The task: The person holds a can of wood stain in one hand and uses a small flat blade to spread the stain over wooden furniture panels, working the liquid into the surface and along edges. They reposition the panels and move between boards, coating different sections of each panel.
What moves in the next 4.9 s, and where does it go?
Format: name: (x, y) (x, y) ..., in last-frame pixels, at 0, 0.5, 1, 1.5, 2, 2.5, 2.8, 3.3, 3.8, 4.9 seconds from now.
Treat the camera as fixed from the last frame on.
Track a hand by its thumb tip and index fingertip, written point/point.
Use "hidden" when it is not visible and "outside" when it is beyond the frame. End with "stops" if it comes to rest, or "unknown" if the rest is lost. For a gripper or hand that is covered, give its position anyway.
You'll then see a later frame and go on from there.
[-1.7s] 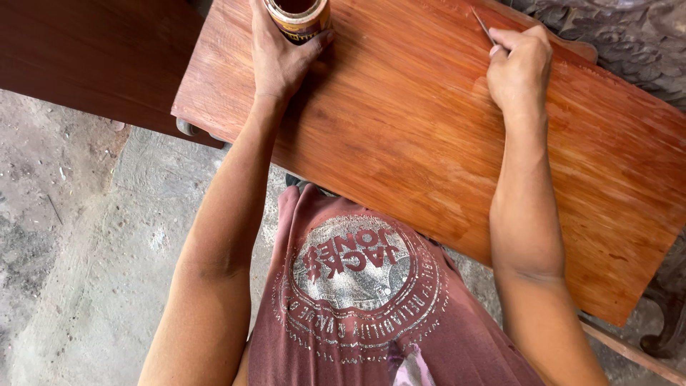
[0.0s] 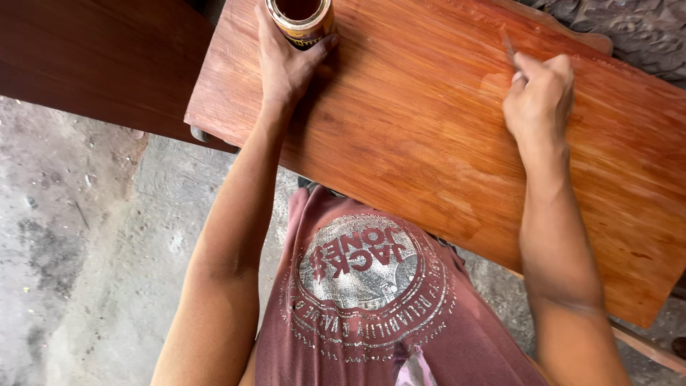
yellow can of wood stain: (302, 17) (307, 37) (312, 56) (317, 75) (291, 59) (329, 119) stops
small flat metal blade: (511, 54) (518, 177) (449, 240) (426, 278) (453, 262) (416, 253) (446, 274) (400, 246) (449, 259) (382, 241)
left hand: (334, 40)/outside (324, 47)/(303, 49) unknown
right hand: (514, 75)/(512, 59) (525, 202)/(526, 184) (446, 266)/(450, 248) (413, 296)/(423, 284) (443, 281)/(453, 269) (406, 279)/(416, 265) (427, 300)/(436, 285) (408, 279)/(415, 262) (426, 280)/(433, 262) (389, 271)/(395, 253)

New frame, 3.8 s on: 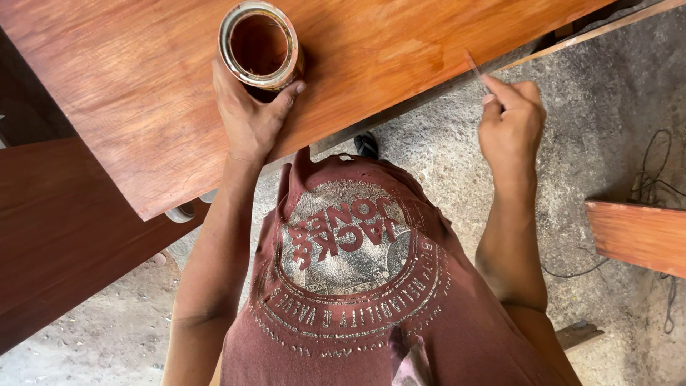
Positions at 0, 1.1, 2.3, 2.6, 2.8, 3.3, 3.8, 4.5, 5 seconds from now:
yellow can of wood stain: (262, 48) (261, 54) (258, 50) (250, 51) (248, 52) (241, 42) (298, 77) (302, 82) (307, 83)
small flat metal blade: (476, 70) (406, 117) (556, 3) (468, 20) (442, 11) (418, 67) (354, 89) (391, 146) (358, 105)
left hand: (300, 85)/(241, 45) (300, 91)/(246, 49) (300, 89)/(235, 39) (291, 89)/(232, 43) (288, 91)/(228, 42) (282, 87)/(199, 23) (309, 107)/(254, 45) (321, 125)/(285, 61) (318, 115)/(277, 45)
right hand: (474, 109)/(464, 88) (436, 135)/(427, 115) (563, 36)/(561, 15) (494, 42)/(488, 23) (453, 43)/(444, 23) (432, 87)/(426, 67) (390, 112)/(371, 88) (401, 163)/(389, 137) (388, 128)/(380, 114)

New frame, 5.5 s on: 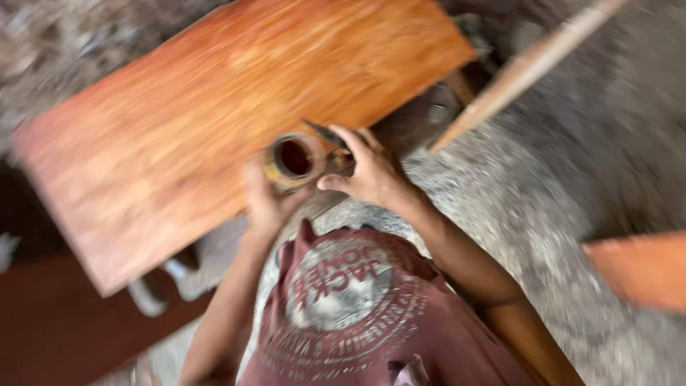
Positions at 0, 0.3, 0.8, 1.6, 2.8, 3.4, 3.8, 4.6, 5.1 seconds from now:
yellow can of wood stain: (293, 160) (356, 170) (436, 150) (444, 152) (455, 141) (457, 150) (471, 158) (498, 166) (511, 193)
small flat metal blade: (325, 133) (353, 140) (451, 111) (462, 120) (479, 112) (487, 122) (506, 136) (544, 144) (538, 136)
large orange-brown wooden panel: (247, 123) (247, 123) (247, 123) (287, 74) hidden hidden (242, 68) (288, 115) (260, 103)
left hand: (309, 187)/(271, 151) (367, 194)/(334, 156) (293, 157)/(271, 126) (288, 142)/(276, 122) unknown
right hand: (322, 189)/(338, 128) (352, 195)/(360, 135) (433, 154)/(456, 128) (441, 153)/(462, 133) (451, 141)/(478, 121) (453, 146)/(483, 136) (466, 154)/(502, 150) (494, 161)/(535, 160) (509, 184)/(546, 191)

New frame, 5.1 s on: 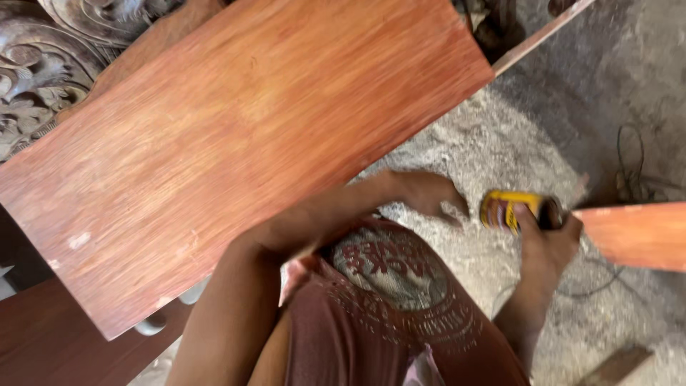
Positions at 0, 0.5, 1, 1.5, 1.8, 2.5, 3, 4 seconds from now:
yellow can of wood stain: (520, 211) (500, 169) (321, 147) (189, 247) (133, 294) (125, 289) (132, 273) (179, 248)
small flat metal blade: (553, 157) (546, 146) (314, 103) (233, 179) (194, 119) (126, 243) (139, 265) (164, 262)
large orange-brown wooden panel: (247, 134) (254, 118) (250, 98) stops
left hand: (447, 197)/(459, 174) (301, 169)/(282, 145) (311, 209)/(255, 184) (222, 254)/(149, 250) (167, 290)/(90, 300) (162, 282)/(74, 304) (169, 270)/(81, 279) (209, 256)/(134, 242)
right hand: (519, 205)/(557, 208) (496, 172)/(536, 157) (323, 169)/(324, 109) (257, 189)/(227, 167) (220, 136)/(195, 120) (138, 233)/(123, 232) (158, 254)/(126, 250) (175, 255)/(159, 243)

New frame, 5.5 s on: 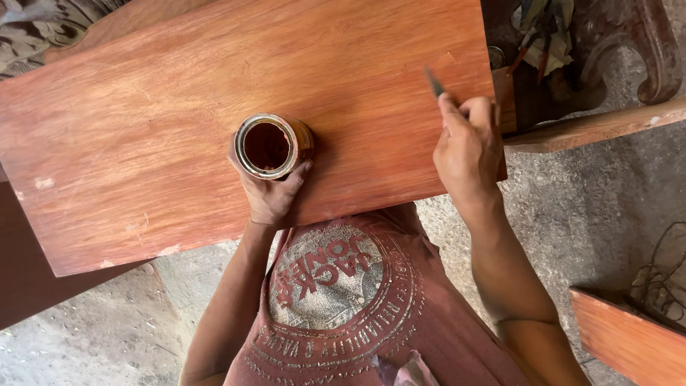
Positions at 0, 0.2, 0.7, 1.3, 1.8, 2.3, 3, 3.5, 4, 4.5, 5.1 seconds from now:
yellow can of wood stain: (272, 146) (274, 144) (273, 138) (275, 132) (274, 129) (281, 118) (292, 130) (172, 167) (167, 173) (165, 173) (160, 172)
small flat metal blade: (435, 85) (459, 64) (465, 61) (412, 67) (385, 106) (361, 53) (288, 129) (259, 78) (254, 42) (217, 50) (235, 30)
left hand: (307, 167)/(243, 131) (309, 166)/(243, 129) (307, 160)/(245, 123) (310, 155)/(245, 119) (310, 152)/(244, 114) (315, 142)/(247, 104) (315, 145)/(250, 114) (205, 181)/(139, 157) (196, 186)/(130, 157) stops
right hand: (456, 117)/(454, 94) (456, 105)/(455, 87) (462, 100)/(456, 83) (417, 98)/(412, 83) (429, 105)/(418, 94) (386, 75)/(370, 66) (300, 139)/(296, 128) (286, 97)/(279, 92) (278, 65)/(262, 44) (240, 78)/(236, 58) (237, 55)/(236, 41)

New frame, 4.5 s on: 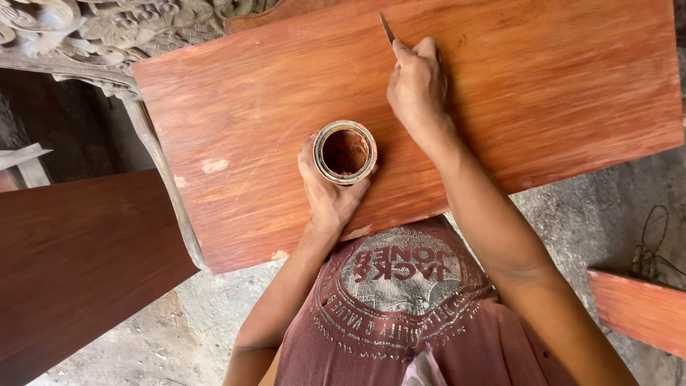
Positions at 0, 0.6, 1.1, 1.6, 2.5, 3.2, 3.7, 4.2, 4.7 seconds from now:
yellow can of wood stain: (345, 153) (345, 152) (342, 151) (319, 153) (476, 94) (466, 93) (478, 87) (487, 88) (487, 85)
small flat metal blade: (388, 30) (422, 9) (360, 42) (366, 90) (613, 142) (598, 161) (648, 79) (627, 90) (627, 70)
left hand: (369, 168)/(318, 135) (370, 166)/(317, 133) (368, 164)/(316, 133) (354, 166)/(297, 137) (495, 121)/(463, 77) (488, 120)/(450, 79) (498, 114)/(463, 71) (507, 117)/(472, 72) (510, 114)/(469, 69)
right hand: (408, 59)/(407, 39) (416, 35)/(416, 21) (388, 60)/(381, 49) (400, 118)/(385, 99) (618, 171)/(624, 151) (625, 181)/(623, 162) (664, 105)/(659, 91) (653, 108)/(647, 96) (629, 98)/(623, 93)

